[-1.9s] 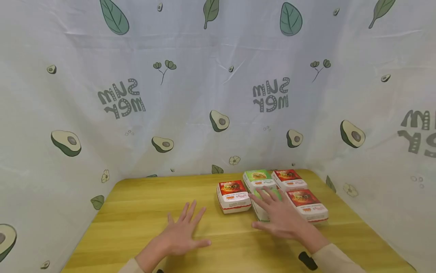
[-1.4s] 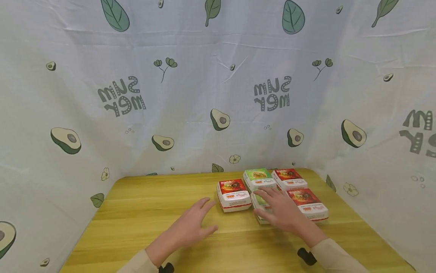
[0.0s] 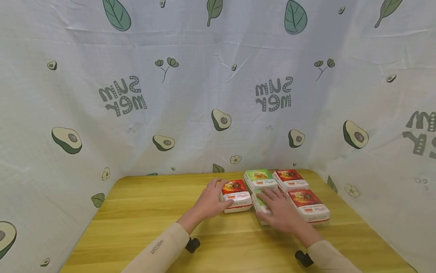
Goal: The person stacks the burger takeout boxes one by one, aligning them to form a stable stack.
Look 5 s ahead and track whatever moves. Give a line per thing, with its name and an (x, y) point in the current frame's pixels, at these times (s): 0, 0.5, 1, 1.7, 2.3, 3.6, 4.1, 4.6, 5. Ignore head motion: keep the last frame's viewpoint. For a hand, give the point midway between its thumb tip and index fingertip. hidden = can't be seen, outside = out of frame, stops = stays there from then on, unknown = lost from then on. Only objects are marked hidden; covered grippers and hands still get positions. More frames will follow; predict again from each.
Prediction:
red and white burger box: (235, 195) (235, 195) (236, 195) (235, 195) (232, 196) (217, 197) (213, 198) (209, 198) (208, 198)
left hand: (239, 192) (242, 192) (244, 193) (244, 195) (241, 196) (225, 198) (221, 197) (216, 198) (215, 198)

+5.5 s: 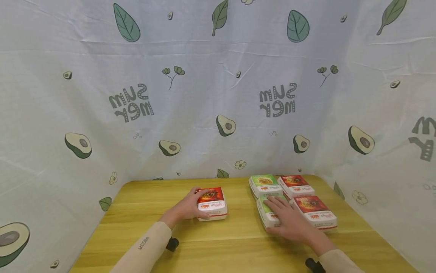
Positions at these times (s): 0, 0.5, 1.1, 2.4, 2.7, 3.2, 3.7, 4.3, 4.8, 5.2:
green and white burger box: (275, 212) (274, 212) (274, 212) (265, 207) (258, 200) (250, 197) (242, 193) (234, 191) (229, 189) (227, 189)
right hand: (273, 216) (275, 218) (277, 217) (267, 213) (262, 207) (254, 201) (247, 198) (238, 195) (233, 194) (230, 194)

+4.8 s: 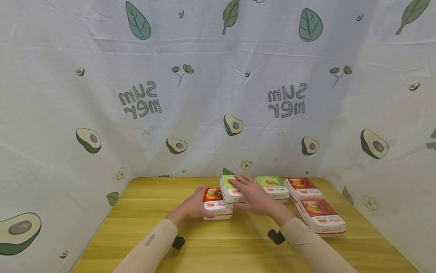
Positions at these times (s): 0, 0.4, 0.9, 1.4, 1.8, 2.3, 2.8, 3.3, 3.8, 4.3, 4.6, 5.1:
green and white burger box: (235, 190) (232, 189) (231, 189) (228, 189) (226, 189) (225, 189) (223, 187) (222, 188) (221, 188) stops
right hand: (239, 195) (236, 194) (235, 195) (232, 195) (232, 194) (230, 194) (227, 192) stops

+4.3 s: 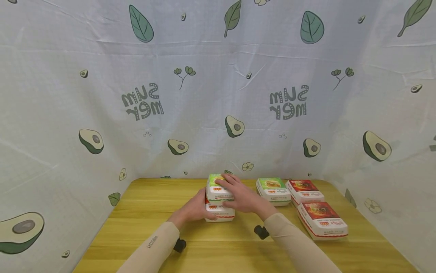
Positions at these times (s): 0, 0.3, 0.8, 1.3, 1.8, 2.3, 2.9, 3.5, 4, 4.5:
left hand: (224, 204) (224, 203) (224, 202) (224, 201) (225, 201) (226, 201) (217, 196) (223, 193) stops
right hand: (227, 194) (226, 194) (226, 194) (225, 196) (225, 197) (225, 197) (225, 197) (225, 197) (227, 197) (236, 194)

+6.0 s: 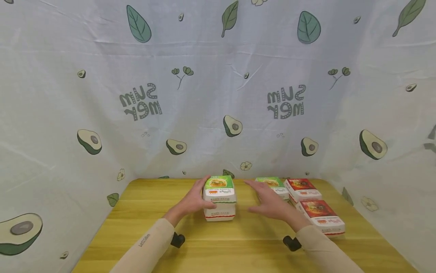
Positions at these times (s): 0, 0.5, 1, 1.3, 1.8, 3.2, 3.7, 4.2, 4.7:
right hand: (253, 197) (267, 201) (281, 204) (288, 207) (301, 212) (319, 223) (323, 226) (325, 224) (326, 224)

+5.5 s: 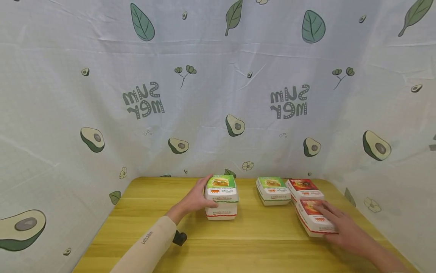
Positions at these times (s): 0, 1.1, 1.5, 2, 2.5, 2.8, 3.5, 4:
red and white burger box: (318, 217) (306, 210) (302, 207) (296, 204) (287, 199) (283, 198) (272, 193) (263, 189)
right hand: (327, 223) (316, 216) (311, 213) (305, 210) (297, 205) (291, 203) (282, 197) (274, 194)

